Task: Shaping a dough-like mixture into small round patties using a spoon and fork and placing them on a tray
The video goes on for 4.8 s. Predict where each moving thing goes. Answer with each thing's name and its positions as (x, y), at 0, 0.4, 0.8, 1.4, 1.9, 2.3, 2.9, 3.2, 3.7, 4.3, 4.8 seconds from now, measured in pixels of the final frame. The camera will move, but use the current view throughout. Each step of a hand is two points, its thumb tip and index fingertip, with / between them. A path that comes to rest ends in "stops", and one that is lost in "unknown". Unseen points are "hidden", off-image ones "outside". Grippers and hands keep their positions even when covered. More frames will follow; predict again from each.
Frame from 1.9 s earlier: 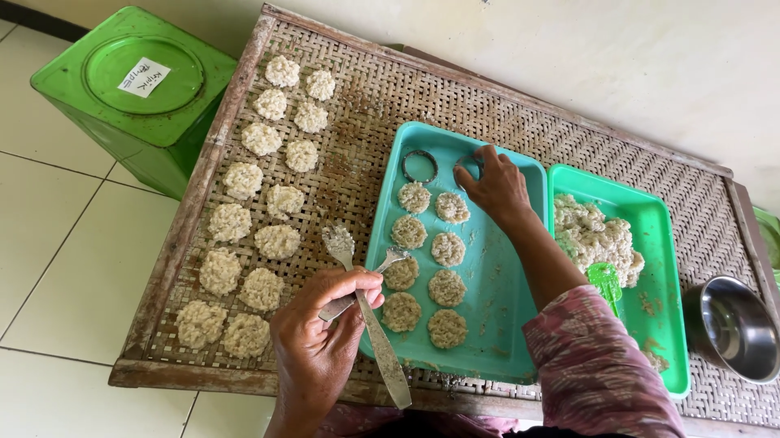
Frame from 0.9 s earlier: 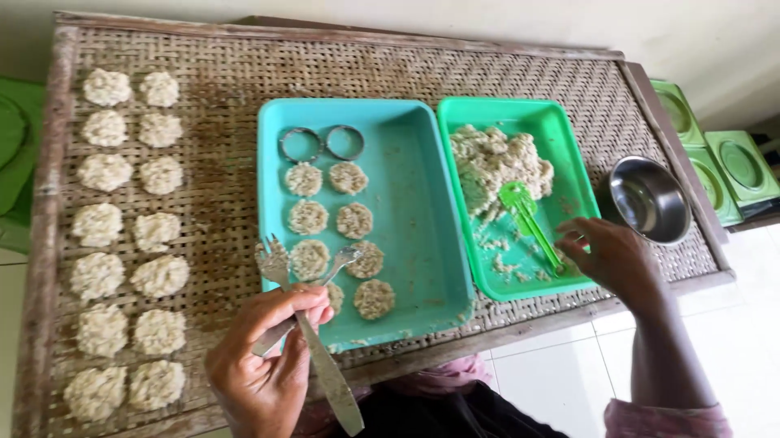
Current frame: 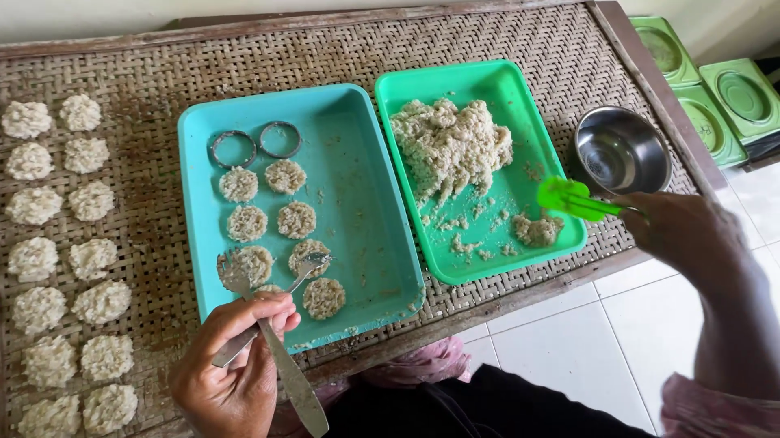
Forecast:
green plastic spatula: (587, 203) (598, 231) (577, 228) (507, 221) (490, 193) (301, 130) (270, 150) (297, 131) (584, 179) (579, 202) (539, 224)
metal fork: (275, 344) (279, 345) (286, 344) (276, 341) (208, 359) (193, 373) (182, 370) (185, 376) (211, 363) (240, 341) (236, 333)
metal fork: (274, 304) (280, 306) (286, 304) (276, 300) (206, 321) (175, 339) (164, 336) (167, 342) (211, 323) (244, 306) (241, 296)
small lump of dough: (531, 229) (531, 229) (524, 229) (462, 219) (438, 175) (242, 111) (228, 158) (218, 152) stops
small lump of dough: hidden hidden hidden (530, 238) (530, 238) (530, 238) (530, 238) (530, 238) (530, 238) (536, 229) (499, 237)
left hand: (285, 321)/(276, 302) (287, 321)/(282, 303) (296, 318)/(287, 301) (284, 315)/(279, 298) (222, 338)/(209, 318) (202, 354)/(176, 334) (186, 353)/(167, 332) (191, 356)/(165, 338) (224, 333)/(209, 317) (251, 321)/(238, 302) (248, 304)/(236, 292)
right hand: (627, 213)/(622, 207) (630, 236)/(627, 226) (599, 233)/(592, 224) (524, 226)/(522, 213) (524, 208)/(507, 187) (336, 147)/(319, 131) (298, 161)/(281, 151) (326, 140)/(314, 124) (617, 181)/(607, 164) (602, 189)/(582, 180) (553, 220)/(547, 219)

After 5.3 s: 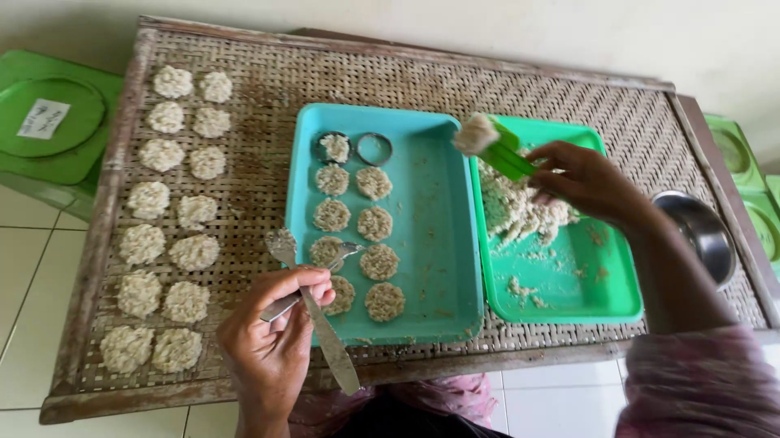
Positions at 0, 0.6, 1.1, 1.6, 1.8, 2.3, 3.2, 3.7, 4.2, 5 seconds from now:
green plastic spatula: (517, 164) (410, 149) (415, 153) (414, 149) (416, 147) (415, 153) (421, 143) (486, 162) (579, 288) (579, 288)
metal fork: (314, 313) (294, 316) (301, 316) (299, 317) (301, 316) (305, 313) (303, 313) (303, 314) (341, 297) (464, 115)
metal fork: (311, 280) (290, 284) (295, 286) (295, 287) (295, 286) (298, 283) (298, 283) (295, 283) (334, 275) (328, 143)
small lump of dough: (475, 134) (375, 145) (376, 146) (377, 140) (378, 139) (378, 145) stops
left hand: (322, 295)/(316, 277) (303, 303)/(291, 279) (303, 309)/(298, 283) (307, 305)/(297, 283) (305, 307)/(300, 284) (311, 303)/(302, 279) (307, 307)/(302, 281) (307, 303)/(297, 278) (346, 286)/(344, 263) (335, 146)/(325, 109)
right hand: (537, 181)/(527, 162) (434, 162)/(423, 148) (431, 168)/(420, 153) (434, 165)/(424, 153) (439, 163)/(429, 152) (437, 167)/(427, 156) (439, 154)/(436, 144) (509, 174)/(499, 160) (600, 283)/(598, 253) (475, 109)/(456, 101)

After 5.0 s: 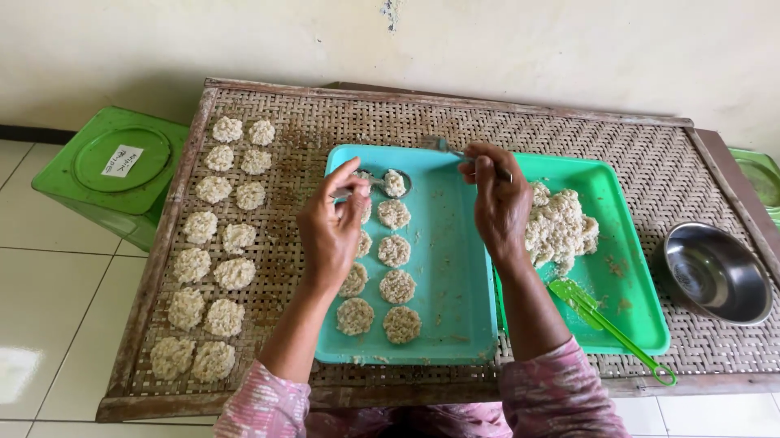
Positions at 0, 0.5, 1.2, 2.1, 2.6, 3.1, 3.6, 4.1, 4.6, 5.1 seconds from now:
metal fork: (475, 159) (442, 172) (446, 174) (444, 176) (436, 178) (434, 176) (436, 177) (445, 181) (429, 180) (428, 174)
metal fork: (355, 187) (381, 176) (379, 175) (373, 172) (371, 172) (369, 170) (371, 172) (374, 175) (346, 182) (346, 184)
left hand: (361, 190)/(352, 159) (381, 173)/(384, 164) (375, 175)/(377, 166) (370, 174)/(371, 164) (367, 173)/(369, 163) (367, 170)/(368, 161) (374, 171)/(374, 162) (377, 173)/(377, 163) (351, 179)/(350, 168) (355, 184)/(355, 174)
right hand: (485, 155)/(468, 148) (454, 163)/(448, 161) (458, 166)/(450, 160) (447, 172)/(438, 168) (439, 177)/(430, 174) (436, 178)/(428, 175) (440, 175)/(431, 174) (451, 175)/(441, 173) (431, 180)/(423, 177) (431, 175)/(423, 173)

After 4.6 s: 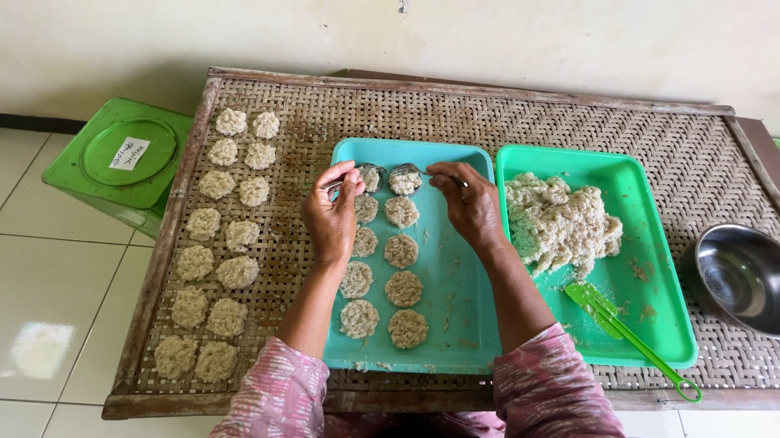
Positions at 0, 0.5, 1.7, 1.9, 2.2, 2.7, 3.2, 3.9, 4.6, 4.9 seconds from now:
metal fork: (436, 175) (435, 169) (438, 180) (445, 175) (446, 160) (408, 172) (419, 161) (447, 170) (457, 175) (449, 170)
metal fork: (349, 179) (350, 180) (369, 183) (368, 176) (356, 165) (331, 180) (329, 178) (366, 186) (371, 191) (369, 180)
left hand: (354, 176)/(353, 164) (358, 180)/(359, 170) (365, 181)/(366, 169) (365, 175)/(365, 163) (356, 168)/(355, 154) (330, 180)/(328, 168) (332, 176)/(330, 164) (370, 183)/(370, 171) (377, 185)/(379, 174) (374, 177)/(373, 165)
right hand: (438, 175)/(430, 172) (438, 170)/(430, 167) (454, 170)/(441, 169) (463, 164)/(449, 164) (471, 154)/(455, 152) (412, 172)/(402, 168) (429, 161)/(418, 160) (471, 162)/(455, 161) (473, 163)/(463, 162) (467, 161)/(456, 160)

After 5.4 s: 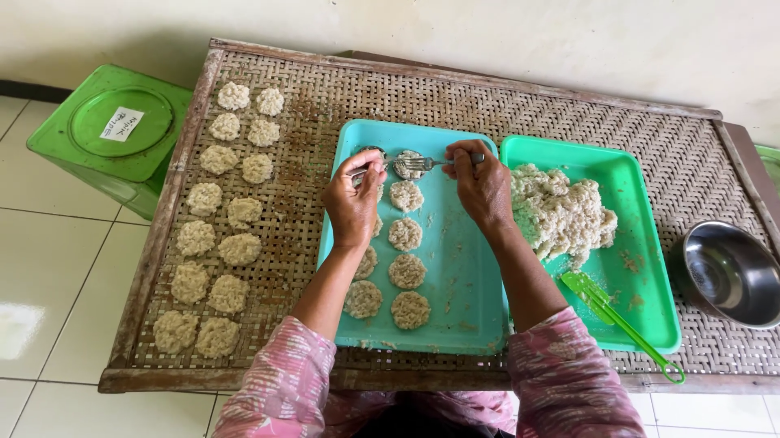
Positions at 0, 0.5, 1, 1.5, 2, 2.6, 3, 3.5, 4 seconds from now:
metal fork: (444, 162) (446, 164) (454, 152) (443, 153) (419, 151) (427, 144) (452, 153) (444, 160) (409, 147)
metal fork: (378, 165) (376, 170) (385, 170) (352, 148) (336, 160) (339, 164) (339, 161) (336, 161) (334, 156)
left hand: (379, 163)/(378, 152) (380, 165)/(380, 154) (390, 165)/(393, 155) (354, 148)/(352, 134) (341, 155)/(339, 144) (344, 157)/(344, 145) (344, 156)/(343, 145) (339, 157)/(338, 146) (334, 153)/(335, 142)
right hand: (461, 151)/(449, 153) (464, 154)/(452, 155) (468, 143)/(456, 144) (455, 143)/(446, 144) (433, 141)/(422, 143) (437, 138)/(428, 139) (461, 141)/(452, 145) (451, 154)/(443, 155) (421, 140)/(410, 139)

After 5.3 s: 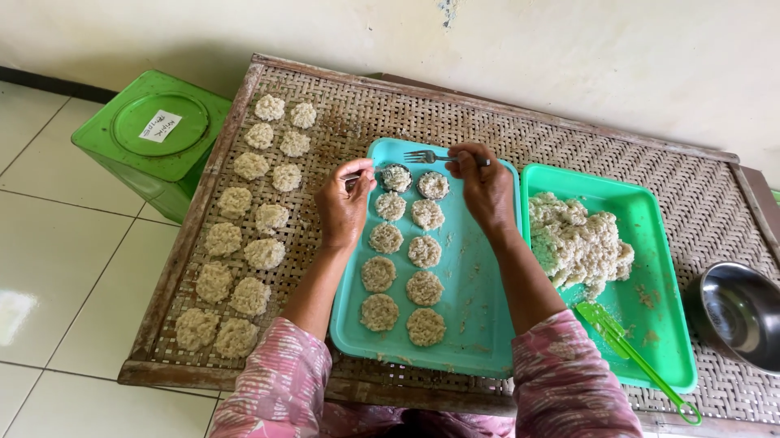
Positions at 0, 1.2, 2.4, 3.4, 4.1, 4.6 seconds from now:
metal fork: (447, 158) (444, 172) (442, 169) (443, 175) (475, 172) (477, 177)
metal fork: (366, 174) (369, 180) (367, 180) (367, 180) (383, 176) (403, 180)
left hand: (369, 170)/(369, 160) (371, 177)/(373, 166) (365, 179)/(367, 170) (367, 176)/(367, 167) (388, 174)/(390, 164) (405, 178)/(407, 166)
right hand: (465, 154)/(452, 152) (455, 164)/(445, 162) (460, 158)/(448, 159) (457, 166)/(444, 165) (495, 160)/(482, 162) (494, 165)/(483, 167)

